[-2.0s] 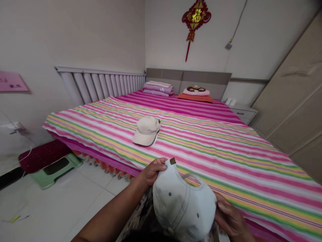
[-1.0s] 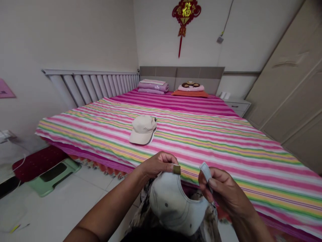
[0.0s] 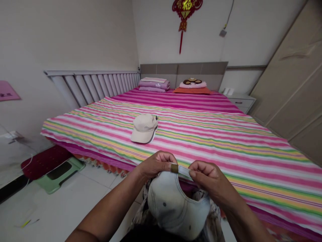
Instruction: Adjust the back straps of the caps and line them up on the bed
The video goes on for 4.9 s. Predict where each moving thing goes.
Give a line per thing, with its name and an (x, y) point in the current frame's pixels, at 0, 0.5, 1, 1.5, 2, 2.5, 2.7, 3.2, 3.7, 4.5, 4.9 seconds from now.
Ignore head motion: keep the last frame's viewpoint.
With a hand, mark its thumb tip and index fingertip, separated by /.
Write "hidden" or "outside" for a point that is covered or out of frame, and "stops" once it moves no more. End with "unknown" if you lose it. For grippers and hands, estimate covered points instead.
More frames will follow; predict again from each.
left hand: (174, 166)/(175, 167) (176, 168)/(177, 168) (177, 168)/(178, 168) (181, 168)/(180, 169) (182, 168)/(180, 165) (184, 174)/(185, 164) (183, 173)/(184, 165) (183, 174)/(183, 164) (183, 174)/(183, 164) (183, 173)/(182, 163) (180, 174)/(180, 165)

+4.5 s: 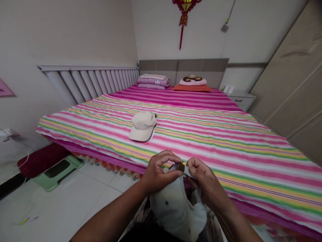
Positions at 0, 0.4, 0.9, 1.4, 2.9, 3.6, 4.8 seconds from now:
pale blue cap: (177, 208) (178, 209) (177, 208) (177, 208) (189, 210) (188, 204) (190, 206)
left hand: (183, 174)/(182, 163) (180, 175)/(180, 165) (182, 176)/(181, 167) (184, 177)/(184, 166) (190, 171)/(190, 173) (184, 166)/(183, 169) (191, 173)/(190, 167)
right hand: (188, 165)/(190, 171) (188, 170)/(187, 174) (187, 172)/(187, 179) (188, 172)/(190, 179) (198, 174)/(201, 181) (204, 174)/(198, 184) (193, 170)/(196, 176)

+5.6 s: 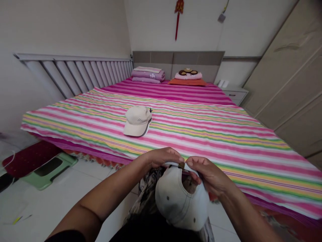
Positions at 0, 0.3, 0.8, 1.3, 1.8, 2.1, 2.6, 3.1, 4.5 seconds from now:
pale blue cap: (182, 200) (181, 198) (183, 194) (184, 201) (183, 197) (182, 196) (182, 197) (183, 196) (184, 191)
left hand: (184, 160)/(181, 165) (182, 160)/(181, 163) (182, 158)/(180, 162) (188, 161)/(185, 167) (186, 153)/(188, 167) (186, 154)/(188, 165) (186, 155)/(193, 167) (184, 154)/(193, 161) (177, 149)/(177, 153)
right hand: (187, 161)/(190, 170) (193, 163)/(188, 174) (203, 174)/(197, 180) (194, 166)/(199, 173) (193, 157)/(190, 165) (193, 156)/(190, 162) (194, 156)/(193, 165) (195, 154)/(195, 164) (209, 170)/(202, 173)

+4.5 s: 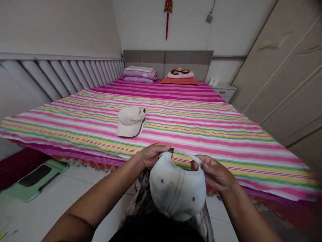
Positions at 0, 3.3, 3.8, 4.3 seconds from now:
pale blue cap: (178, 188) hidden (204, 169) (193, 161)

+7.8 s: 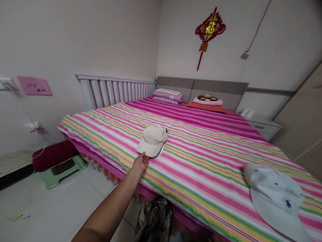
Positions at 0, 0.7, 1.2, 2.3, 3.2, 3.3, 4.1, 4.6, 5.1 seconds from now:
beige cap: (152, 140) (153, 138) (150, 127) (179, 176) (186, 219) (188, 223) outside outside outside
left hand: (145, 153)/(144, 154) (145, 148)/(145, 149) (142, 141)/(143, 139) (161, 183)/(169, 184) (161, 176)/(171, 176) (163, 180)/(173, 179) (179, 196)/(179, 192) (178, 199)/(180, 197) (180, 201)/(181, 198)

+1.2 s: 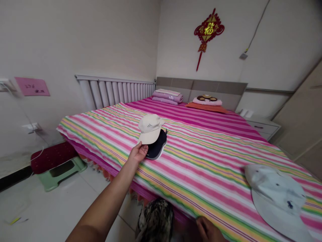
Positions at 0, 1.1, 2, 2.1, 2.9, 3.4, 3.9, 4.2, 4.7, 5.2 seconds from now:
beige cap: (150, 128) (181, 178) (189, 220) (190, 224) outside outside outside stops
left hand: (142, 142)/(143, 140) (161, 184)/(170, 186) (162, 179)/(172, 177) (164, 182)/(174, 181) (181, 199)/(181, 195) (180, 202)/(182, 200) (182, 204)/(183, 201) (184, 205)/(183, 202) (187, 206)/(183, 204) (187, 207)/(184, 205)

